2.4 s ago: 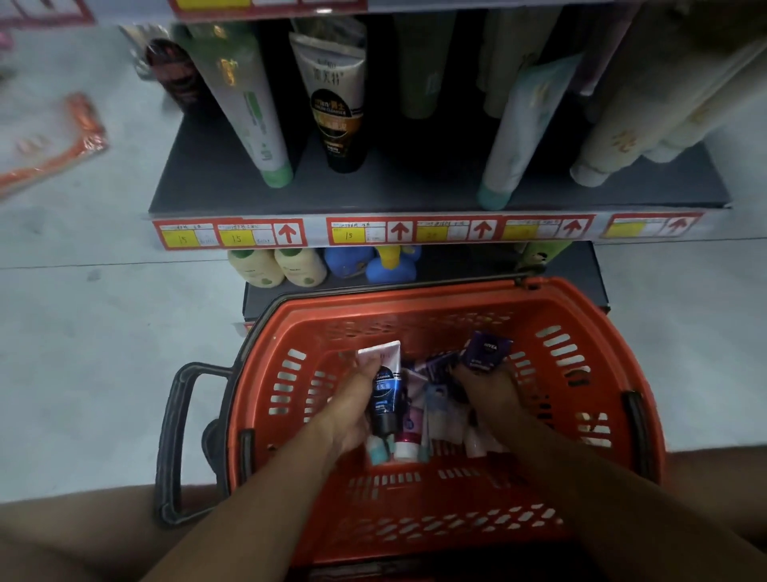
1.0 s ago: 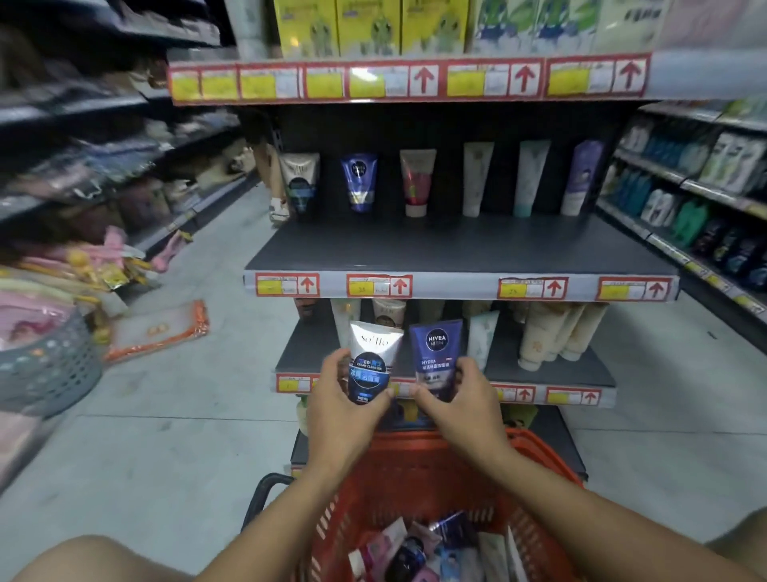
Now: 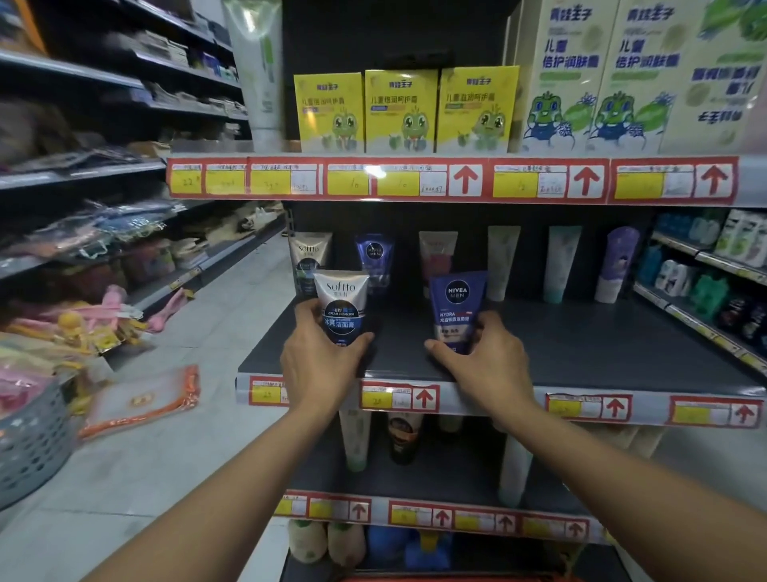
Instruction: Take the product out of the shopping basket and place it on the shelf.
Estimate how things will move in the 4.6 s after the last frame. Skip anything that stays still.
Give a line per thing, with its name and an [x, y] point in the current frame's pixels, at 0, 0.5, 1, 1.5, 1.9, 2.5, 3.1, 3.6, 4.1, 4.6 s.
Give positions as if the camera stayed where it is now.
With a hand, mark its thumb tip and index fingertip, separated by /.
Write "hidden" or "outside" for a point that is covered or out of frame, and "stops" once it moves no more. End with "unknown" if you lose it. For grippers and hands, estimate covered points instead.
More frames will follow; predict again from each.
silver and blue Softto tube: [342, 307] [334, 305] [308, 284] [303, 275] stops
blue Nivea Men tube: [457, 310] [433, 308] [380, 285] [371, 276] stops
left hand: [370, 330]/[317, 303] [360, 342]/[320, 325] [330, 320]/[299, 309] [326, 305]/[295, 298] [324, 301]/[297, 297] [320, 301]/[295, 295] [321, 300]/[294, 294] [324, 303]/[293, 296] [318, 330]/[295, 309] [362, 372]/[357, 347]
right hand: [427, 342]/[466, 325] [419, 353]/[442, 327] [367, 327]/[383, 303] [362, 316]/[374, 296] [366, 314]/[376, 298] [365, 312]/[378, 298] [366, 312]/[379, 298] [363, 317]/[378, 298] [378, 334]/[397, 308] [420, 396]/[424, 376]

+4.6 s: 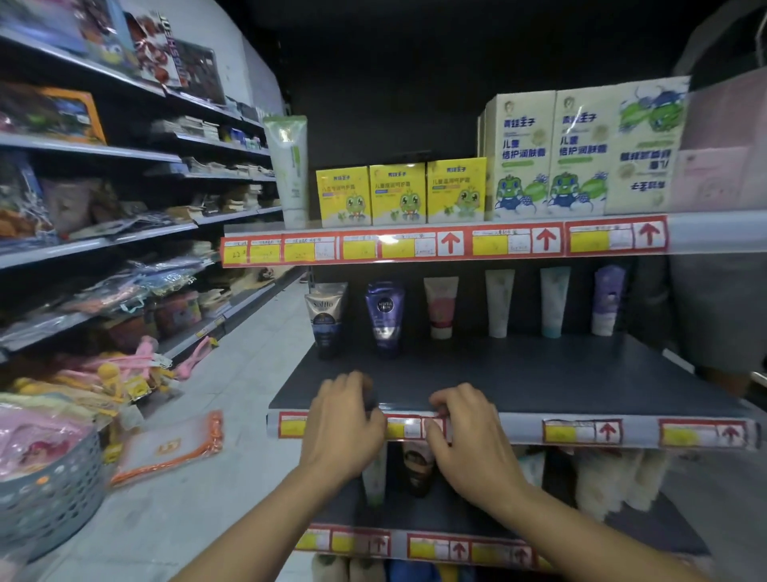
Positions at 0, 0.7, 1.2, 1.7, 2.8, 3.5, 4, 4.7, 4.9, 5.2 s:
silver and blue Softto tube: hidden outside outside outside outside outside outside [401, 473] [390, 411] [374, 349]
blue Nivea Men tube: hidden outside outside outside outside outside outside [466, 459] [454, 394] [442, 341]
left hand: [376, 404]/[371, 382] outside/[446, 576] outside outside outside outside outside [433, 503]/[380, 470] [420, 442]/[369, 409] [397, 376]/[352, 346]
right hand: [428, 424]/[431, 406] outside outside outside outside outside outside [439, 498]/[466, 481] [426, 432]/[456, 417] [418, 372]/[446, 357]

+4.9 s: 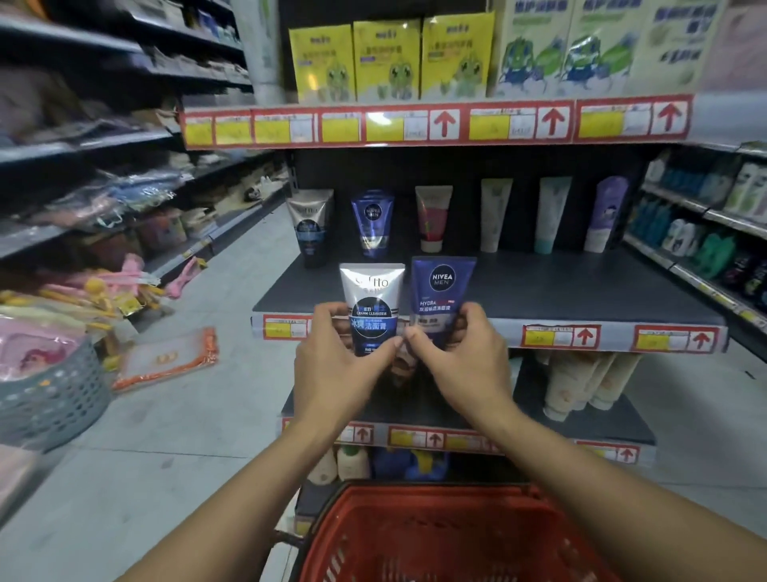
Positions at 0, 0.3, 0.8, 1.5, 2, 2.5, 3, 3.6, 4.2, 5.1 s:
silver and blue Softto tube: [373, 307] [358, 249] [346, 251] [314, 243] [305, 237] [302, 235] [300, 235] [302, 236] [301, 238] [303, 243]
blue Nivea Men tube: [439, 298] [429, 246] [413, 253] [368, 241] stops
left hand: [401, 338]/[352, 308] [382, 278]/[336, 247] [374, 280]/[331, 255] [334, 275]/[309, 254] [327, 271]/[299, 251] [318, 266]/[296, 250] [314, 268]/[293, 252] [313, 267]/[292, 252] [311, 267]/[289, 251] [378, 318]/[376, 302]
right hand: [408, 330]/[439, 318] [403, 275]/[433, 262] [395, 288]/[425, 262] [352, 279]/[369, 257] [354, 273]/[366, 254] [355, 274]/[369, 254] [356, 272]/[370, 254] [359, 272]/[375, 257] [354, 273]/[375, 256] [419, 305]/[418, 298]

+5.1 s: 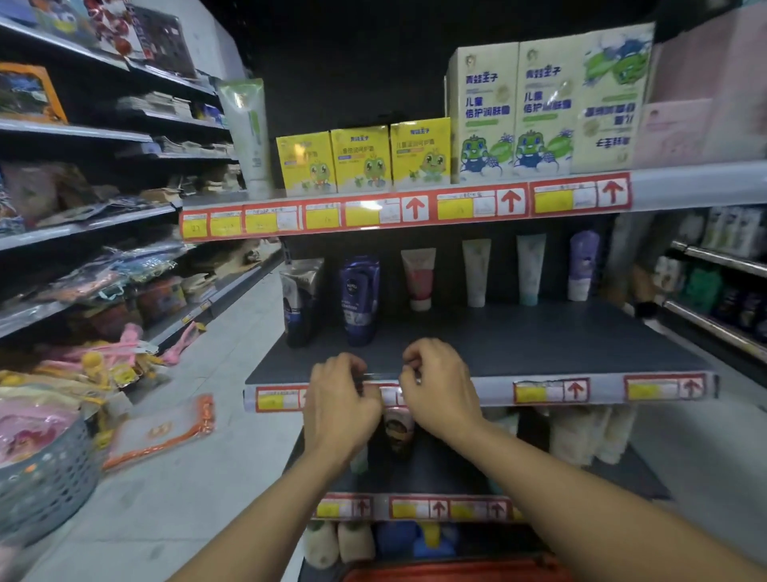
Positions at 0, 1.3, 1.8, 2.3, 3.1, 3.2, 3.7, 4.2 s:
pink Softto tube with green dot: hidden outside outside outside outside outside [443, 503] [445, 351]
white and light green tube: hidden outside outside outside outside outside [533, 496] [533, 348]
left hand: [369, 385]/[366, 368] outside outside outside outside outside [473, 551]/[431, 515] [474, 387]/[427, 354]
right hand: [408, 369]/[407, 361] outside outside outside outside outside [526, 538]/[543, 500] [509, 383]/[538, 352]

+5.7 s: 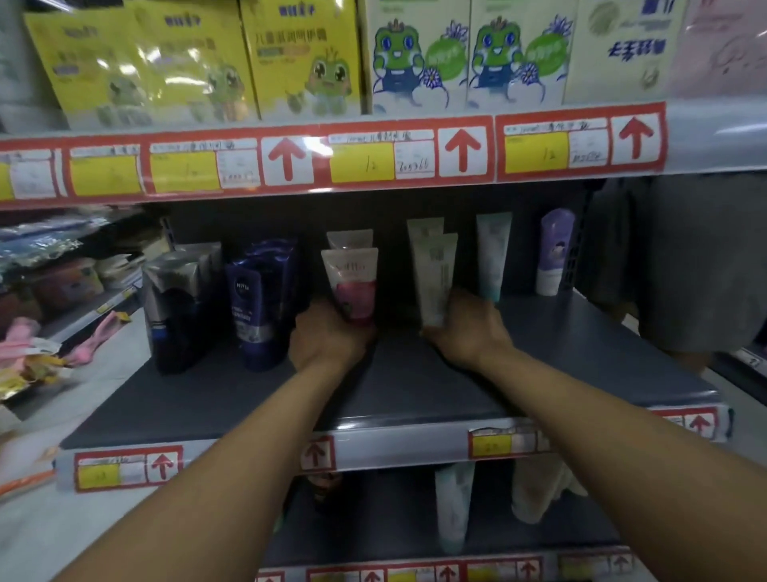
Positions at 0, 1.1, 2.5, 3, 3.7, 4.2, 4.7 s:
pink Softto tube with green dot: [352, 283] [354, 270] [356, 279] [354, 254] stops
white and light green tube: [434, 278] [432, 263] [431, 269] [429, 262] stops
left hand: [383, 325]/[342, 311] [374, 303]/[345, 297] [374, 322]/[341, 308] [367, 379]/[359, 364] outside outside outside
right hand: [421, 328]/[445, 302] [417, 308]/[442, 313] [429, 317]/[455, 308] [450, 367]/[463, 350] outside outside outside

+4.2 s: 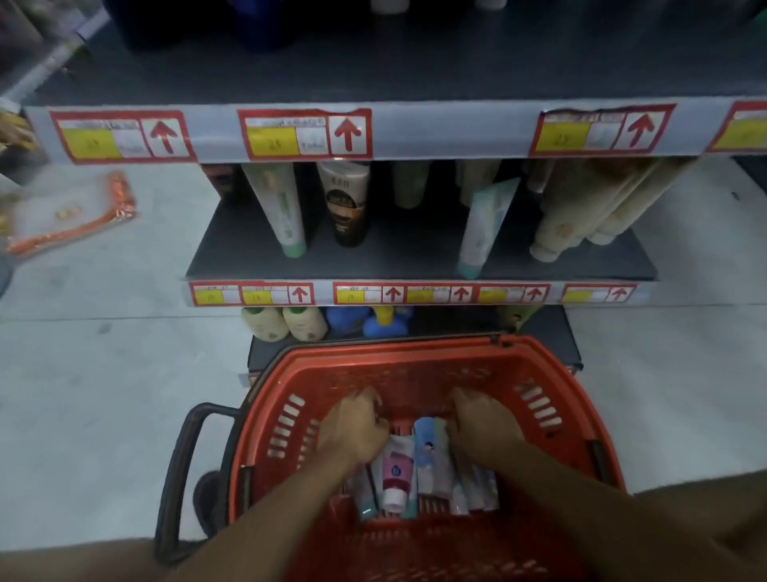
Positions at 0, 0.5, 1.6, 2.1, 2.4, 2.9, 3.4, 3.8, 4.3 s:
pink Softto tube with blue dot: [397, 473] [400, 455] [389, 429] [392, 366] [421, 245] outside outside outside outside
white and light green tube: [469, 480] [461, 452] [447, 423] [478, 358] [579, 249] outside outside outside outside
left hand: [381, 416]/[381, 405] [410, 457]/[387, 454] [410, 457]/[368, 435] [417, 396]/[373, 370] [448, 299]/[384, 245] outside [482, 23]/outside [450, 17]/outside outside
right hand: [451, 419]/[451, 407] [460, 477]/[482, 451] [445, 463]/[463, 442] [461, 398]/[489, 365] [495, 311]/[547, 264] outside [534, 43]/[595, 10] [513, 29]/[555, 33] outside

